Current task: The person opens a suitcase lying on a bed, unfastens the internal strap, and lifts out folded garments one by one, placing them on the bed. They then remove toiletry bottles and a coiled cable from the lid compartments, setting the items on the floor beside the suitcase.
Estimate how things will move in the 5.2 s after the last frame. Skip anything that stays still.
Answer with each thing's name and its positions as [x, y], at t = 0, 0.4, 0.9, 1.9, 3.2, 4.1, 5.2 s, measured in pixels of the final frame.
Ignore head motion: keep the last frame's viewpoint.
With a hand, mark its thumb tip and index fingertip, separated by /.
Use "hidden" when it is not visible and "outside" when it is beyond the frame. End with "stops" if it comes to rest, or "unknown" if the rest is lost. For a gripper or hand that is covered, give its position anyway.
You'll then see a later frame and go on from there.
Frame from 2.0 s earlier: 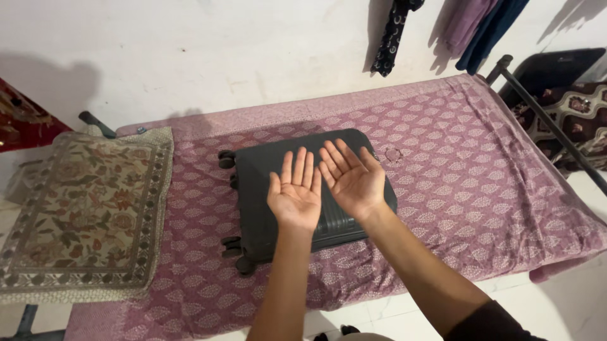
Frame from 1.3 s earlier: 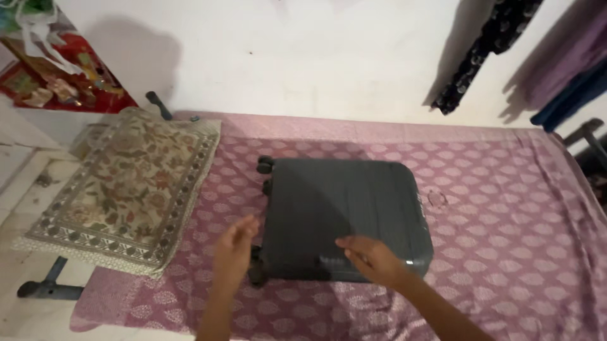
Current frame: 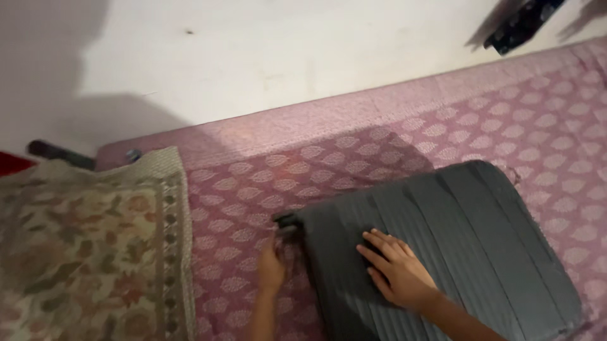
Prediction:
dark grey hard-shell suitcase: [436, 260] [418, 240] [421, 246] [418, 271] [427, 284] [408, 252] [419, 269]
left hand: [278, 244]/[274, 228] [286, 235]/[284, 228] [282, 232]/[281, 232] [285, 279]/[290, 265] outside [379, 336]/[365, 310] [401, 274]/[378, 244]
right hand: [369, 269]/[359, 246] [363, 273]/[353, 250] [364, 273]/[354, 250] [352, 236]/[343, 215] [342, 238]/[333, 219] outside [368, 340]/[369, 331]

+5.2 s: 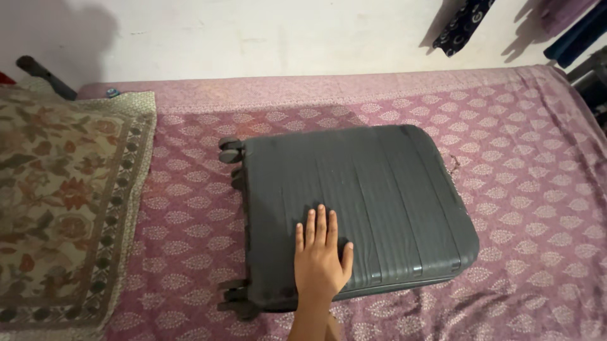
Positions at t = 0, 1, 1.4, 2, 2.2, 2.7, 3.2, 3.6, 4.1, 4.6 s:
dark grey hard-shell suitcase: [353, 213] [345, 214] [341, 213] [340, 214] [340, 212] [337, 214] [335, 214] [329, 216] [325, 217] [325, 220]
left hand: [348, 245]/[330, 212] [341, 243]/[325, 209] [339, 240]/[324, 207] [337, 240]/[322, 207] [336, 240]/[320, 208] [338, 243]/[319, 210] [379, 229]/[352, 197] [369, 238]/[342, 203] [356, 244]/[333, 207] [376, 210]/[354, 179]
right hand: [313, 324]/[316, 316] [350, 312]/[347, 305] [379, 300]/[376, 297] [425, 293]/[418, 290] [448, 287]/[441, 281] [459, 268]/[458, 267] [459, 269]/[455, 266] [454, 262]/[453, 260] [437, 239]/[435, 239] [428, 221]/[426, 221]

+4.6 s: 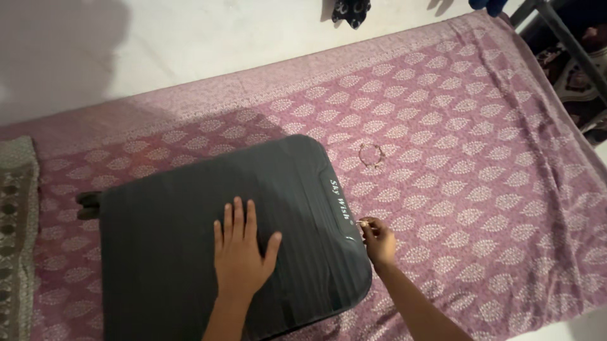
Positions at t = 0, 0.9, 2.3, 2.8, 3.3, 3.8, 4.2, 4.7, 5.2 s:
dark grey hard-shell suitcase: [232, 246] [240, 244] [242, 249] [247, 248] [248, 251] [244, 243] [249, 239] [269, 230] [266, 229]
left hand: [276, 233]/[247, 202] [280, 221]/[248, 192] [270, 184]/[250, 156] [272, 181]/[250, 154] [275, 179]/[252, 151] [274, 174]/[254, 149] [210, 260]/[187, 241] [174, 275]/[173, 292] [167, 273]/[171, 284]
right hand: [359, 218]/[359, 217] [346, 174]/[345, 175] [301, 147]/[299, 146] [284, 151]/[282, 152] [277, 159]/[270, 156] [317, 158]/[314, 146] [370, 210]/[365, 202] [385, 201]/[370, 206] [386, 205]/[373, 212]

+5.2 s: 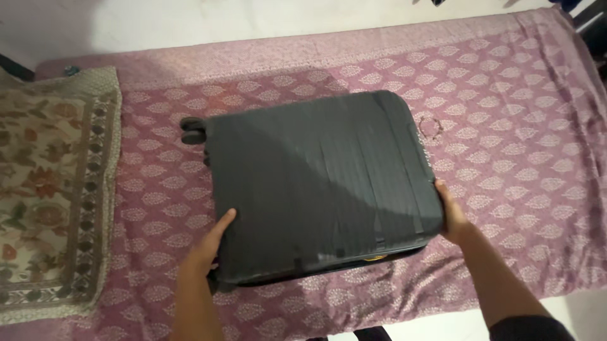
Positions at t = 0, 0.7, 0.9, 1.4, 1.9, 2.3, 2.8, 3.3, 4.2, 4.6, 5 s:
dark grey hard-shell suitcase: [321, 188] [334, 223] [335, 222] [336, 215] [334, 207] [331, 189] [321, 144] [318, 139] [305, 138] [301, 155] [300, 162]
left hand: [232, 213]/[222, 229] [239, 250]/[229, 261] [237, 246]/[229, 254] [179, 224]/[203, 250] [166, 250]/[182, 236] [211, 207]/[188, 185] [191, 129]/[183, 144] [185, 89]/[178, 100] [197, 77]/[190, 81] [203, 96]/[195, 89] [212, 127]/[201, 103]
right hand: [439, 179]/[418, 187] [452, 216]/[427, 227] [453, 213]/[427, 220] [470, 200]/[450, 206] [498, 198]/[482, 186] [484, 161]/[488, 141] [462, 93]/[465, 78] [440, 62]/[441, 51] [399, 61]/[403, 31] [381, 92]/[375, 68] [376, 104]/[371, 82]

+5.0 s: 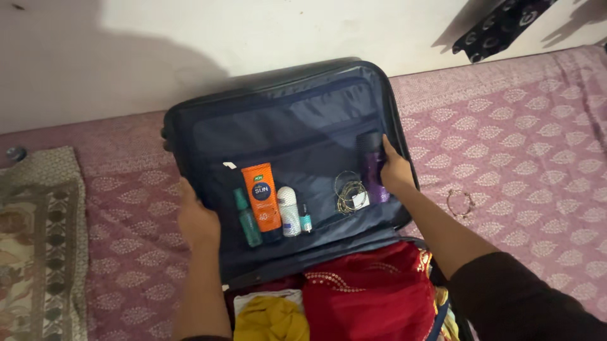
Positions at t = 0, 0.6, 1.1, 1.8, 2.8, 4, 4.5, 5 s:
navy strap with buckle: outside outside outside outside outside [283, 338] [285, 335] [285, 340]
navy strap with buckle: outside outside outside outside outside [410, 338] [414, 340] outside
left hand: [197, 203]/[182, 175] [239, 286]/[228, 265] outside/[331, 332] [328, 337]/[323, 322] [329, 324]/[324, 326] [329, 308]/[322, 318] [325, 301]/[323, 312] [318, 305]/[315, 317]
right hand: [389, 159]/[383, 132] [383, 235]/[379, 214] outside/[341, 332] [342, 337]/[339, 325] [341, 331]/[337, 320] [333, 318]/[331, 313] [334, 320]/[327, 315] [327, 319]/[327, 319]

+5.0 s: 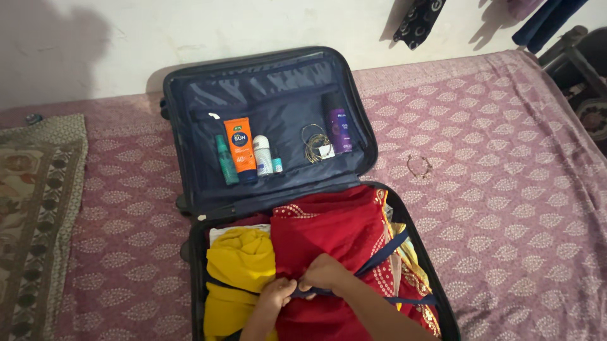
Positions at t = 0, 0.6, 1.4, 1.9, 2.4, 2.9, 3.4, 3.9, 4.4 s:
navy strap with buckle: [260, 295] [258, 296] [246, 308] [238, 318] outside outside outside stops
navy strap with buckle: [370, 265] [370, 270] [373, 285] [395, 294] outside [438, 306] [436, 317] stops
left hand: [296, 276]/[293, 290] [295, 276]/[287, 288] [286, 278]/[281, 284] [281, 289]/[258, 284] [140, 304]/[147, 296] [162, 323]/[167, 330] [151, 331]/[158, 324] [270, 301]/[254, 287] [302, 292]/[278, 285]
right hand: [304, 287]/[305, 288] [307, 282]/[300, 281] [309, 285]/[312, 283] [352, 262]/[350, 256] [453, 239]/[461, 233] [454, 254]/[457, 242] [448, 261]/[447, 252] [426, 283]/[427, 271] [383, 273]/[393, 259]

